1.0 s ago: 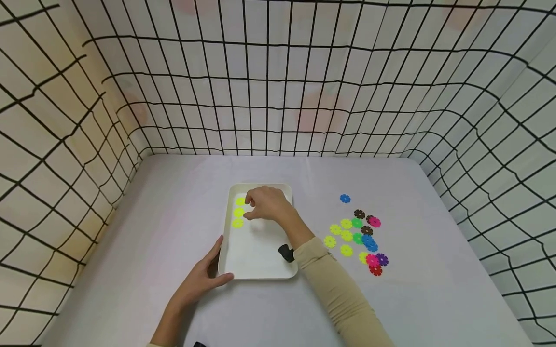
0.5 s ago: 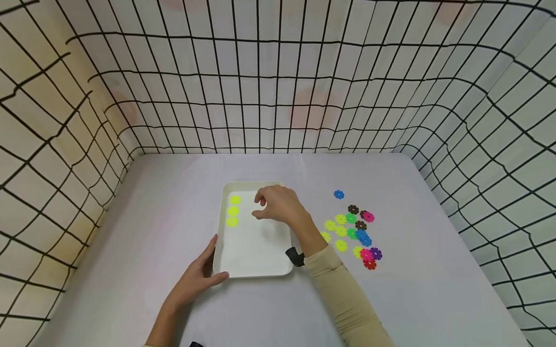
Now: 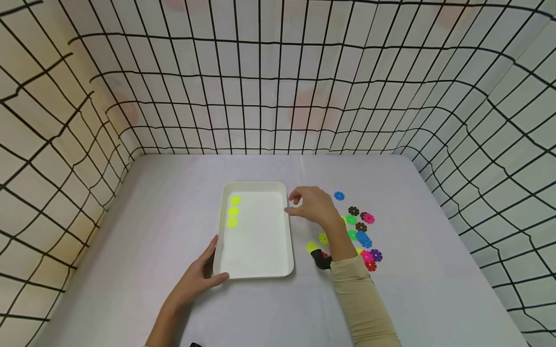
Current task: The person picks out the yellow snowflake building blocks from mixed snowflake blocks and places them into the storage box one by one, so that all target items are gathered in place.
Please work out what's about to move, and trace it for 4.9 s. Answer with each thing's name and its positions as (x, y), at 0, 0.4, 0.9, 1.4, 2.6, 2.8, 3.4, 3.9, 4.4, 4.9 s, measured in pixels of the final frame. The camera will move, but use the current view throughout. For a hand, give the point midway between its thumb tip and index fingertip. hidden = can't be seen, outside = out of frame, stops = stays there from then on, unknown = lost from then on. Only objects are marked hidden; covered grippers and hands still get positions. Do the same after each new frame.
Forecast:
yellow snowflake block: (340, 220) (340, 220) (340, 220) (340, 220) (336, 220) (336, 220) (334, 221) (331, 217) (315, 211) (294, 208)
right hand: (292, 206) (323, 210) (341, 216) (343, 220) (341, 221) (340, 221) (340, 221) (336, 217) (319, 213) (297, 211)

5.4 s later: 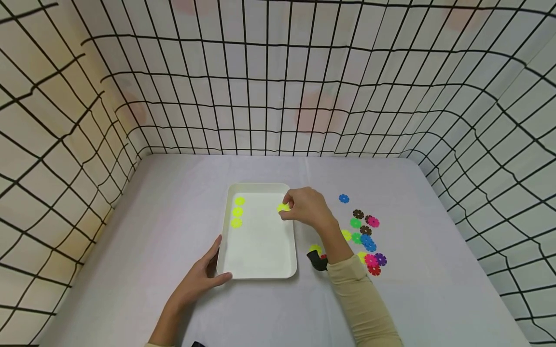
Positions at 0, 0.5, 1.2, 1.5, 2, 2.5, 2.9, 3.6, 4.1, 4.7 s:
yellow snowflake block: (284, 208) (261, 208) (241, 217) (237, 223) (234, 229) stops
right hand: (288, 210) (265, 211) (245, 218) (240, 224) (239, 229) (239, 234) (239, 233) (239, 233) (238, 232) (240, 228)

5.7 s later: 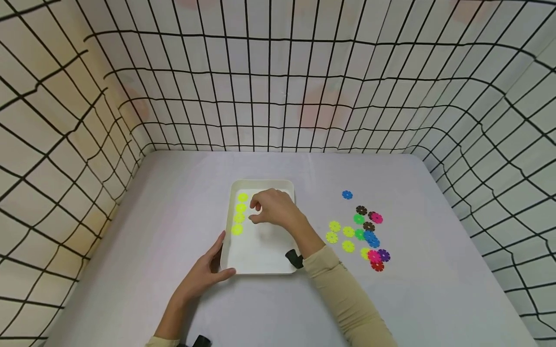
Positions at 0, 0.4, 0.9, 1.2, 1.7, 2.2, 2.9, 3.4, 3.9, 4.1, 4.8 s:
right hand: (257, 214) (279, 207) (305, 214) (314, 223) (320, 239) (321, 246) stops

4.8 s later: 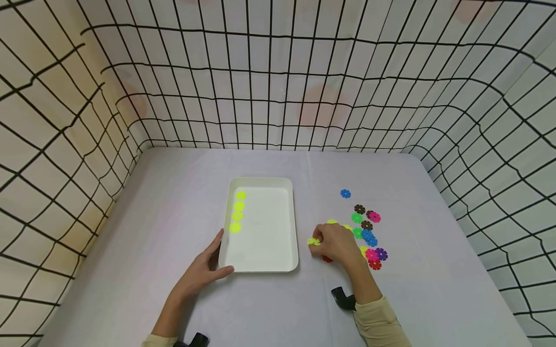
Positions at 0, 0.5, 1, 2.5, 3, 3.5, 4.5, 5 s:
yellow snowflake block: (314, 242) (313, 238) (312, 232) (266, 209) (247, 208) (238, 213) (234, 238) (233, 239)
right hand: (317, 244) (317, 241) (314, 234) (270, 211) (251, 209) (241, 214) (239, 237) (239, 239)

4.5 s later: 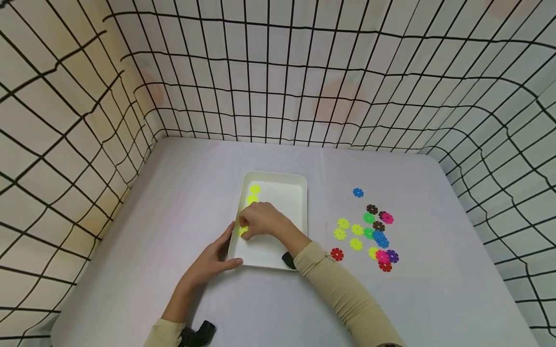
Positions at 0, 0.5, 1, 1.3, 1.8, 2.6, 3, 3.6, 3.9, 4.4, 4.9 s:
right hand: (249, 231) (249, 233) (250, 231) (249, 229) (250, 226) (264, 207) (288, 197) (330, 197) (344, 205) (355, 220) (347, 232)

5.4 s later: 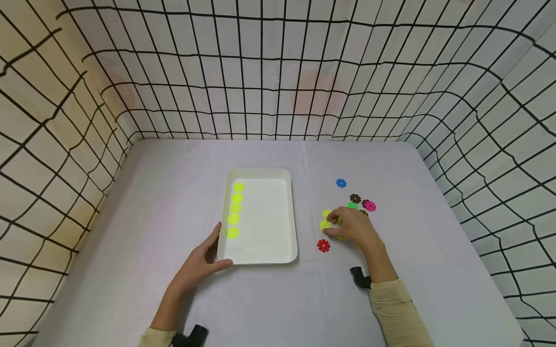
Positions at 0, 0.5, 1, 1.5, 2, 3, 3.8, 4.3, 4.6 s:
yellow snowflake block: (325, 225) (324, 225) (325, 226) (325, 224) (316, 222) (288, 206) (241, 220) (231, 230) (230, 231)
right hand: (331, 227) (330, 228) (330, 228) (329, 226) (320, 223) (292, 207) (245, 221) (237, 231) (237, 232)

